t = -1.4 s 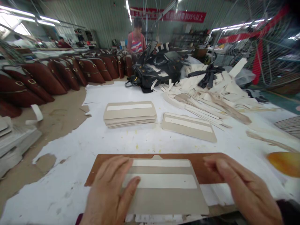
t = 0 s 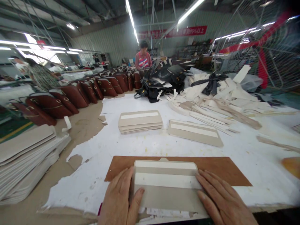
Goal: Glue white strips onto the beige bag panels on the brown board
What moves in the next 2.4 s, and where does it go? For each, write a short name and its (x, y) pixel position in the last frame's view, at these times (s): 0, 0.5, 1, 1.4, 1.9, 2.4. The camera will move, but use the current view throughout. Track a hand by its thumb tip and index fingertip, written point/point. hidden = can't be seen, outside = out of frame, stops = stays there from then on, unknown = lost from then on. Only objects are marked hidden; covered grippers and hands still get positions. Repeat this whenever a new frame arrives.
beige bag panel: (166, 186) (188, 168) (195, 133) stops
white strip: (165, 164) (187, 150) (197, 124) (194, 126) stops
left hand: (138, 189)/(134, 168) (166, 172)/(151, 146) (182, 137)/(173, 121) (183, 157)/(175, 137) (121, 128)/(118, 123) (124, 129)/(121, 125)
right hand: (203, 195)/(195, 177) (218, 169)/(216, 153) (212, 134)/(214, 130) (203, 140)/(206, 132) (160, 119)/(162, 120) (159, 119)/(160, 120)

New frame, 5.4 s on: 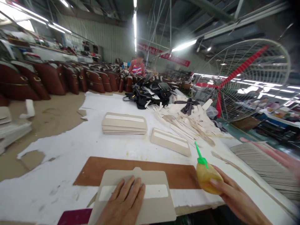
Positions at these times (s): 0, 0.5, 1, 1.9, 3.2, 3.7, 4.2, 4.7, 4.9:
yellow glue bottle with green nozzle: (208, 176) (178, 173) (157, 170) (136, 168) (126, 163) (127, 160) (123, 159) stops
left hand: (144, 223)/(144, 188) outside/(146, 189) outside/(145, 190) outside/(146, 187) outside/(147, 189) stops
right hand: (210, 176)/(201, 165) (179, 168)/(174, 164) (148, 177)/(156, 159) (129, 170)/(135, 160) (120, 165)/(125, 160) (122, 162)/(127, 158) (119, 161)/(122, 157) stops

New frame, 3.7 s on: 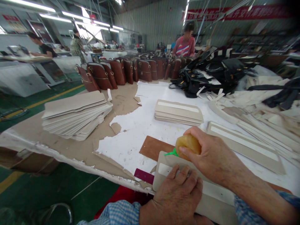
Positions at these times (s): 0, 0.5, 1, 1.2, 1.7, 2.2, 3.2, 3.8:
yellow glue bottle with green nozzle: (187, 146) (182, 143) (182, 143) (180, 143) (183, 143) (191, 146) (214, 152) (230, 157)
right hand: (183, 146)/(187, 144) (178, 144)/(180, 141) (179, 144)/(181, 140) (178, 144)/(180, 141) (181, 144)/(183, 140) (188, 146)/(191, 143) (211, 151)/(215, 149) (227, 155)/(230, 156)

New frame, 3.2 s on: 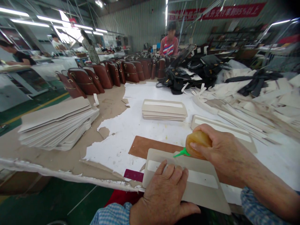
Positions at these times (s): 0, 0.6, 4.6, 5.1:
yellow glue bottle with green nozzle: (198, 143) (212, 146) outside outside
right hand: (192, 143)/(195, 141) (205, 144)/(208, 144) (240, 117)/(245, 115) (256, 106)/(261, 109)

